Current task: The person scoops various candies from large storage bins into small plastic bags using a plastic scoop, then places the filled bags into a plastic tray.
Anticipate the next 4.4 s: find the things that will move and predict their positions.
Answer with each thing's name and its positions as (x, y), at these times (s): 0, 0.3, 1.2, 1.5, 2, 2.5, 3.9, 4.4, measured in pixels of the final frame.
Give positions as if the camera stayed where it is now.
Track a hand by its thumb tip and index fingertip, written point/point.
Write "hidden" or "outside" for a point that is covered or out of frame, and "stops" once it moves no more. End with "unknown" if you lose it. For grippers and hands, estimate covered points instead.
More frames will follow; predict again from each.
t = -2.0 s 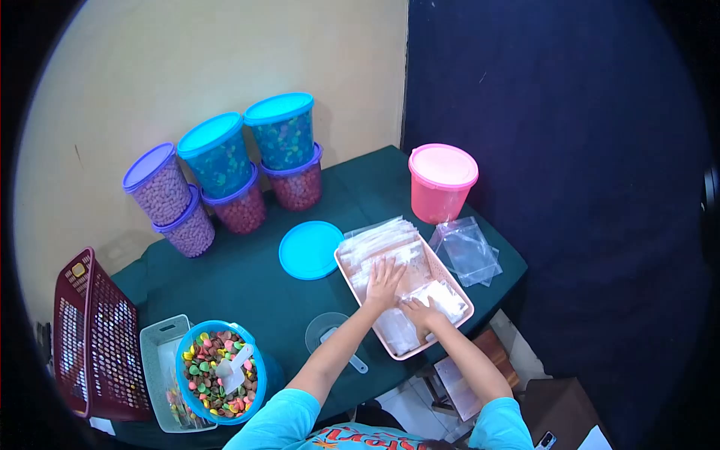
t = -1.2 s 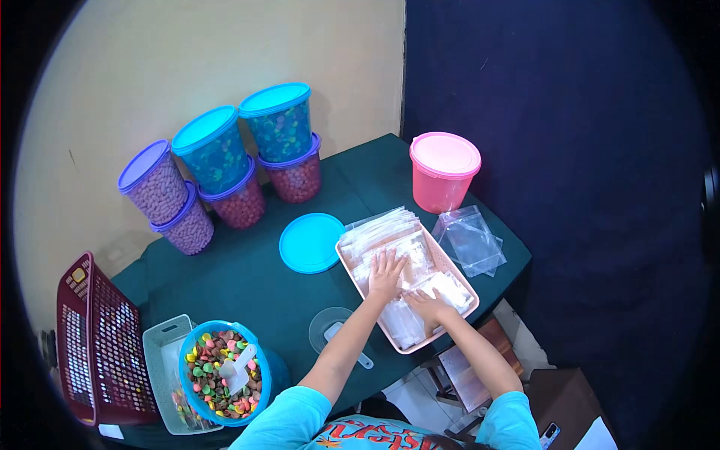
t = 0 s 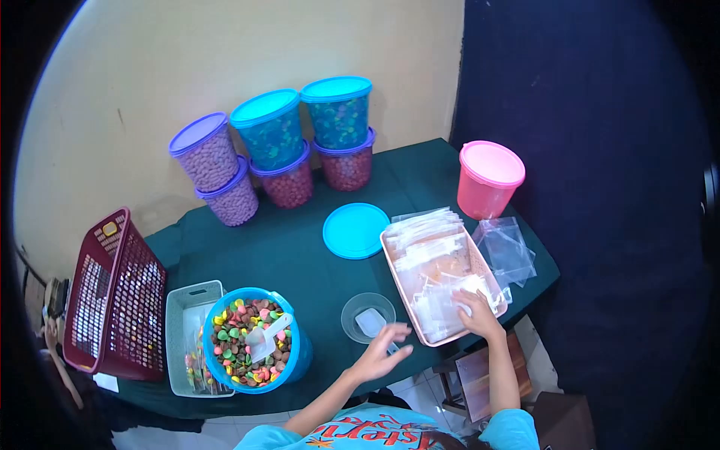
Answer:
clear plastic zip bag: (478, 295) (476, 283) (474, 299) (493, 305) (252, 348) (178, 353) (210, 371) (210, 375)
left hand: (410, 350)/(409, 330) (374, 368)/(375, 355) (395, 376)/(397, 361) (383, 387)/(392, 368) (248, 398)/(251, 383) (188, 377)/(193, 376) (185, 383)/(182, 374) (187, 388)/(182, 374)
right hand: (456, 324)/(453, 298) (457, 316)/(451, 290) (466, 326)/(465, 320) (496, 327)/(499, 316) (283, 383)/(262, 378) (193, 393)/(175, 375) (229, 371)/(218, 353) (226, 371)/(219, 359)

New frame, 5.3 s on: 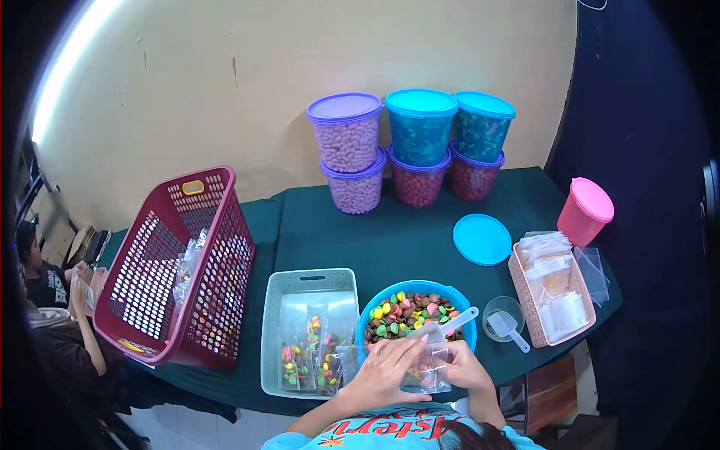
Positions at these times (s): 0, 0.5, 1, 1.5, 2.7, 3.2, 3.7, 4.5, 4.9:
clear plastic zip bag: (411, 369) (371, 373) (361, 387) (367, 378) (362, 374) (364, 375) (369, 374) (388, 372) (393, 371)
translucent white plastic scoop: (439, 330) (428, 338) (427, 338) (433, 334) (403, 316) (411, 340) (426, 317) (408, 342) (409, 335)
left hand: (428, 392)/(428, 339) (388, 392)/(366, 355) (381, 402)/(354, 372) (385, 396)/(360, 358) (383, 386)/(350, 345) (388, 387)/(363, 349) (391, 389)/(372, 344) (403, 384)/(399, 352) (409, 379)/(399, 345)
right hand: (425, 359)/(415, 352) (403, 343)/(401, 305) (423, 344)/(414, 305) (442, 342)/(437, 317) (428, 324)/(401, 310) (434, 350)/(410, 328) (438, 340)/(425, 305) (422, 367)/(405, 335) (431, 349)/(411, 319)

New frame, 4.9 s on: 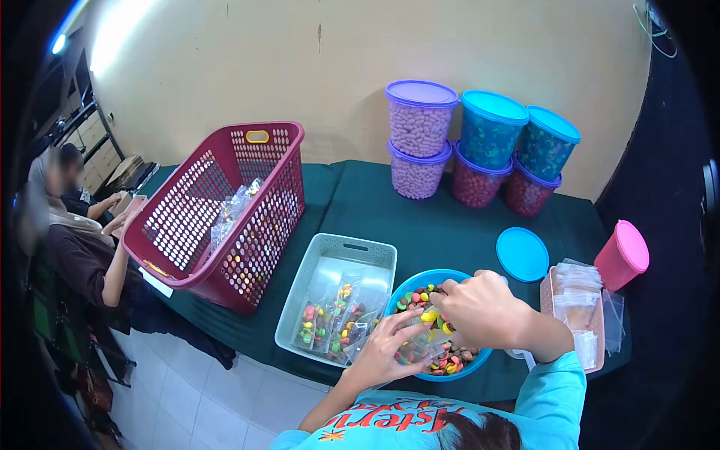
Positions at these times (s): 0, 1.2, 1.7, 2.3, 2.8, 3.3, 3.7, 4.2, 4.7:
clear plastic zip bag: (414, 349) (394, 320) (384, 326) (401, 333) (418, 334) (425, 340) (424, 339) (413, 341) (412, 327)
translucent white plastic scoop: (439, 318) (465, 332) (439, 328) (465, 298) (468, 322) (468, 335) (467, 321) (463, 324) (458, 324)
left hand: (425, 362)/(429, 324) (412, 339)/(397, 291) (404, 345)/(363, 284) (418, 359)/(392, 299) (428, 362)/(421, 299) (430, 371)/(434, 307) (432, 368)/(426, 308) (425, 368)/(412, 308) (427, 351)/(411, 288)
right hand: (457, 336)/(447, 301) (478, 343)/(483, 328) (432, 347)/(435, 311) (477, 319)/(476, 276) (480, 340)/(478, 293) (485, 351)/(481, 305) (481, 344)/(475, 297) (481, 341)/(471, 296) (473, 322)/(487, 299)

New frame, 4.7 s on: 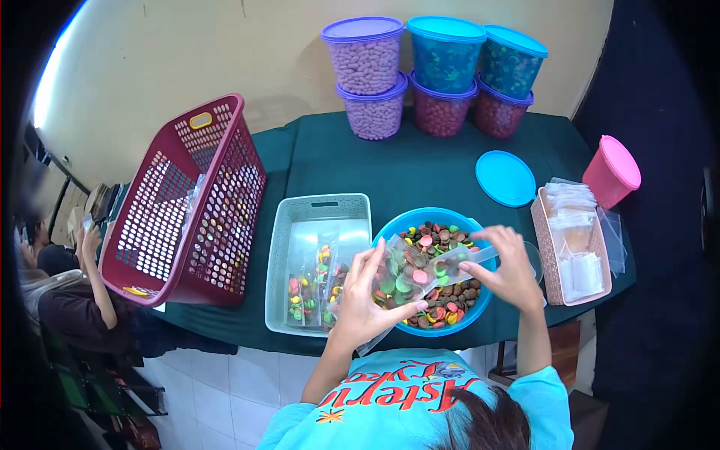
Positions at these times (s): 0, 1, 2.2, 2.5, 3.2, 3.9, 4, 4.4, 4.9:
clear plastic zip bag: (396, 286) (416, 283) (468, 291) (481, 292) (487, 286) (473, 270) (446, 271) (432, 297) (425, 300)
translucent white plastic scoop: (450, 268) (467, 263) stops
left hand: (420, 310)/(384, 241) (422, 300)/(408, 267) (382, 273)/(375, 247) (385, 277)/(374, 251) (386, 286)/(377, 259) (405, 277)/(409, 243) (400, 271)/(405, 238) (407, 275)/(416, 256) (392, 275)/(398, 274)
right hand: (465, 266)/(477, 237) (440, 253)/(426, 249) (487, 307)/(490, 275) (499, 313)/(496, 276) (513, 304)/(510, 266) (481, 300)/(491, 270) (454, 303)/(465, 278) (462, 265)/(446, 252) (452, 267)/(449, 276)

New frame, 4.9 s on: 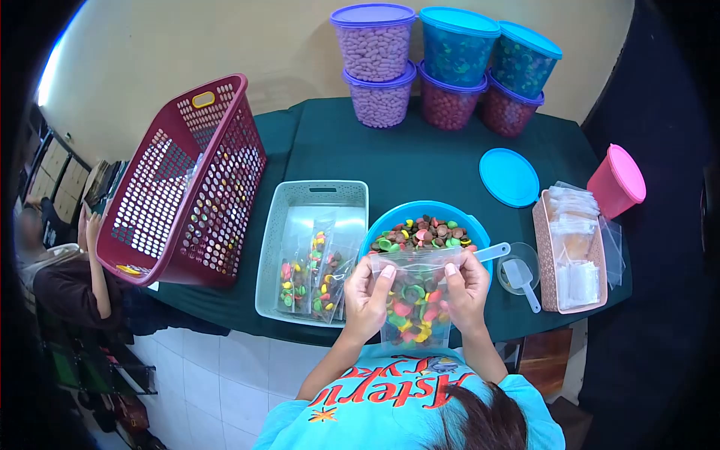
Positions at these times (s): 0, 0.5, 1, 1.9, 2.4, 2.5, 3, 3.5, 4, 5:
clear plastic zip bag: (416, 297) (422, 315) (419, 321) (437, 341) (294, 328) (278, 304) (274, 272) (278, 270) (267, 271) (283, 268)
bunch of candy-filled clear bags: (313, 279) (313, 279) (313, 279) (313, 279) (313, 279) (313, 279) (308, 268) (316, 271) (306, 258) (319, 265)
left hand: (384, 269)/(391, 268) (401, 294)/(401, 291) (411, 302)/(414, 299) (416, 332)/(415, 328) (258, 299)/(275, 300) (244, 276)/(259, 270) (282, 288)/(276, 259) (286, 284)/(278, 255) (247, 250)/(274, 251) (300, 289)/(289, 262)
right hand: (447, 265)/(444, 274) (443, 294)/(442, 292) (423, 307)/(426, 298) (463, 310)/(467, 307) (315, 322)/(315, 305) (288, 320)/(290, 299) (289, 281)/(300, 262) (326, 300)/(332, 281) (282, 282)/(284, 266) (321, 267)/(329, 253)

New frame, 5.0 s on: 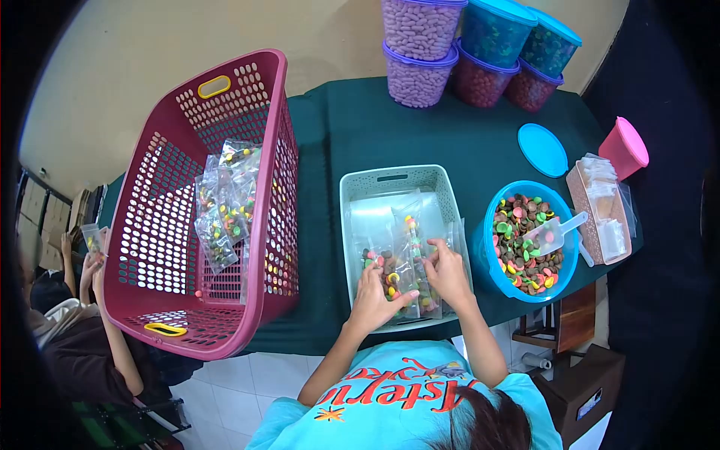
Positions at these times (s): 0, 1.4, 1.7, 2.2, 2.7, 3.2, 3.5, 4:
bunch of candy-filled clear bags: (416, 261) (418, 278) (416, 276) (418, 279) (419, 281) (420, 284) (418, 280) (419, 276)
left hand: (412, 292)/(381, 264) (397, 276)/(363, 249) (396, 272)/(364, 249) (393, 268)/(371, 255) (396, 270)/(378, 258) (394, 276)/(371, 256) (381, 281)/(356, 253) (378, 207)/(394, 207)
right hand: (425, 262)/(431, 245) (449, 288)/(463, 268) (439, 281)/(459, 258) (446, 278)/(457, 258) (449, 279)/(458, 260) (448, 287)/(462, 265) (434, 292)/(446, 267) (415, 309)/(411, 282)

